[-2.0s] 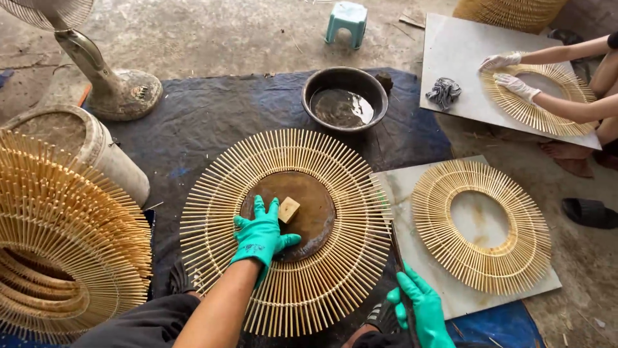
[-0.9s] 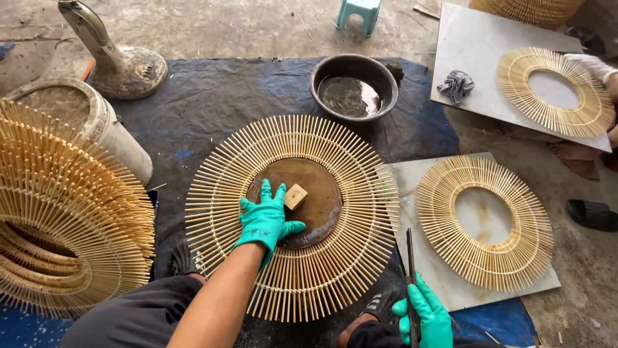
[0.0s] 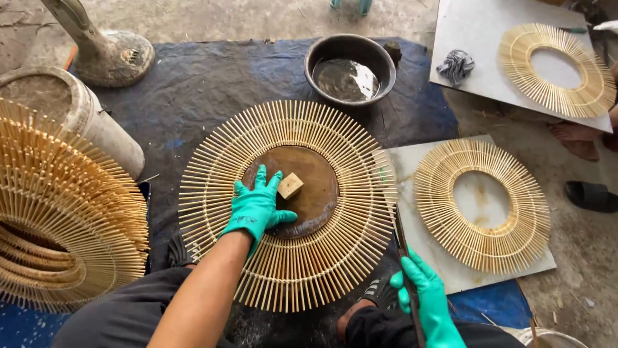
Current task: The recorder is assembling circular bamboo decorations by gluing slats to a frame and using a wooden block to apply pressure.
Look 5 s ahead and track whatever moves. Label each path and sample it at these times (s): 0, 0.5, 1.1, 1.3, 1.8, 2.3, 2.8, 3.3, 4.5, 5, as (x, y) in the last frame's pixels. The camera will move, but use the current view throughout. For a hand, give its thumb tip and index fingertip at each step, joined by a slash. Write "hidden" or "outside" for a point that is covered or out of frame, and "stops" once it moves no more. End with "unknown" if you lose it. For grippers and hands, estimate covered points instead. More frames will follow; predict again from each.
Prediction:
large bamboo spoke ring: (288, 202) (290, 208) (293, 208) (294, 208) (292, 202) (294, 208) (296, 205) (296, 210) (291, 207) (293, 214)
long dark metal shears: (408, 271) (412, 269) (414, 270) (417, 270) (411, 271) (419, 273) (415, 268) (419, 274) (403, 286) (414, 290)

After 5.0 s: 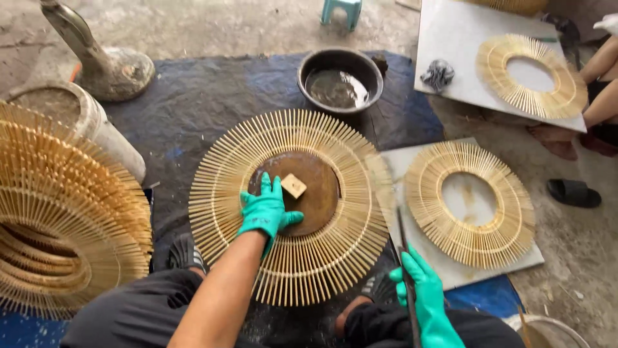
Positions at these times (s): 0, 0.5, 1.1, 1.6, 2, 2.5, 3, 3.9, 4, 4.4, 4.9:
long dark metal shears: (407, 271) (408, 272) (408, 272) (406, 268) (407, 264) (413, 277) (402, 288) (401, 279) (404, 280) (407, 277) (406, 273)
right hand: (404, 257)/(403, 245) (408, 254)/(406, 243) (407, 256)/(404, 246) (410, 257)/(407, 246) (410, 251)/(407, 243) (415, 265)/(409, 256) (404, 283)/(402, 272) (404, 270)/(403, 258) (405, 268)/(403, 255) (408, 263)/(404, 253) (408, 261)/(406, 250)

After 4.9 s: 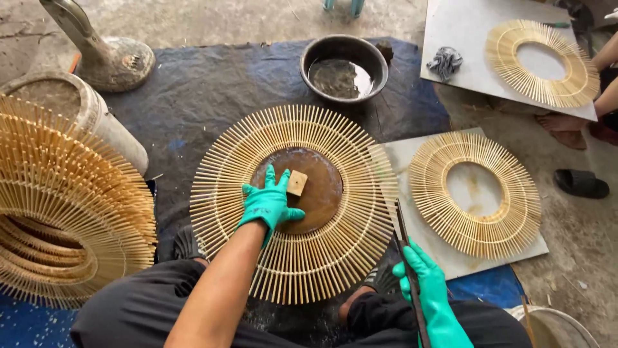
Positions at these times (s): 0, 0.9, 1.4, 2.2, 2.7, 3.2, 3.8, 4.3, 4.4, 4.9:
left hand: (302, 218)/(286, 169) (301, 219)/(285, 172) (305, 213)/(276, 173) (296, 217)/(279, 171) (300, 215)/(278, 171) (303, 215)/(275, 174) (301, 211)/(268, 185) (302, 212)/(269, 186) (302, 213)/(270, 187) (291, 215)/(275, 184)
right hand: (411, 252)/(409, 241) (411, 250)/(407, 240) (410, 251)/(405, 243) (411, 252)/(406, 242) (409, 246)/(404, 237) (406, 244)/(403, 233) (402, 256)/(398, 247) (405, 260)/(398, 253) (405, 260)/(399, 253) (409, 243)/(406, 235)

